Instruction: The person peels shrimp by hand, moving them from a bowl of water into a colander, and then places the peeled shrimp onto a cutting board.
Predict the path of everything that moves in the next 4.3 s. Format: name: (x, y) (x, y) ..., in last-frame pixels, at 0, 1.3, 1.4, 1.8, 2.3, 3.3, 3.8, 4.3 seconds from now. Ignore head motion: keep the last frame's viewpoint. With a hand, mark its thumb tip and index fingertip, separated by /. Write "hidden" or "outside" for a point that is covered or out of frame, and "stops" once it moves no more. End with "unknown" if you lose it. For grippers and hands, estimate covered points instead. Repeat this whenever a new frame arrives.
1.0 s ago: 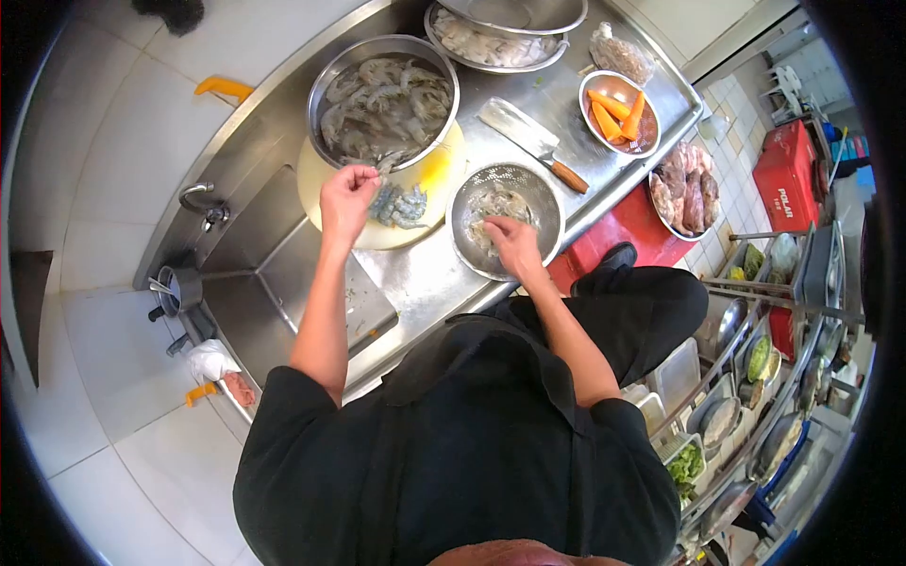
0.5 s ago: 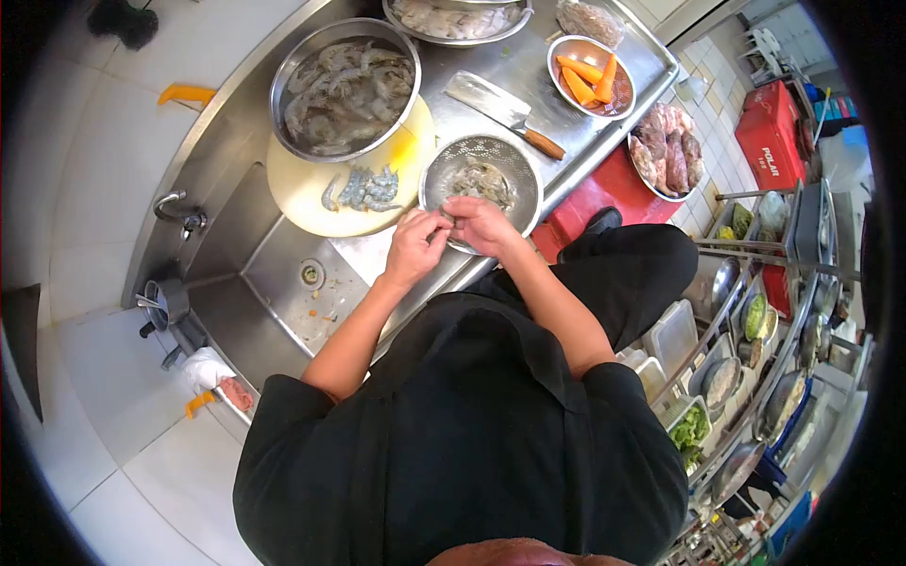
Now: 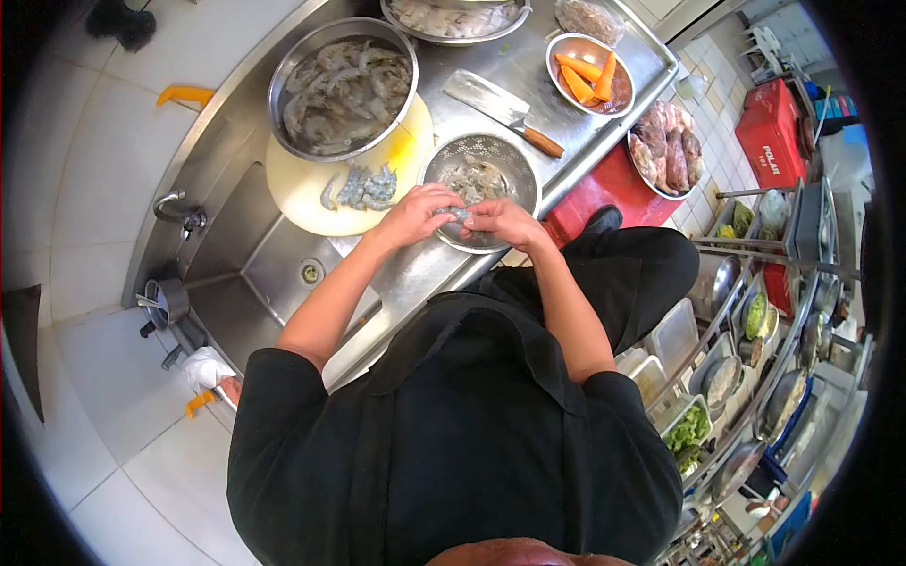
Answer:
raw gray shrimp: (459, 215) (452, 203) (453, 202) (447, 184) (468, 196) (467, 200) (461, 212) (457, 214)
left hand: (448, 218)/(459, 205) (449, 205)/(452, 211) (450, 205)/(454, 209) (441, 189)/(442, 179) (456, 201)/(458, 197) (463, 211)/(463, 193) (464, 219)/(461, 203) (452, 229)/(455, 209)
right hand: (468, 224)/(462, 223) (463, 207)/(461, 198) (465, 205)/(463, 197) (468, 215)/(470, 216) (466, 206)/(464, 200) (471, 203)/(473, 197) (469, 210)/(469, 213) (485, 200)/(490, 202)

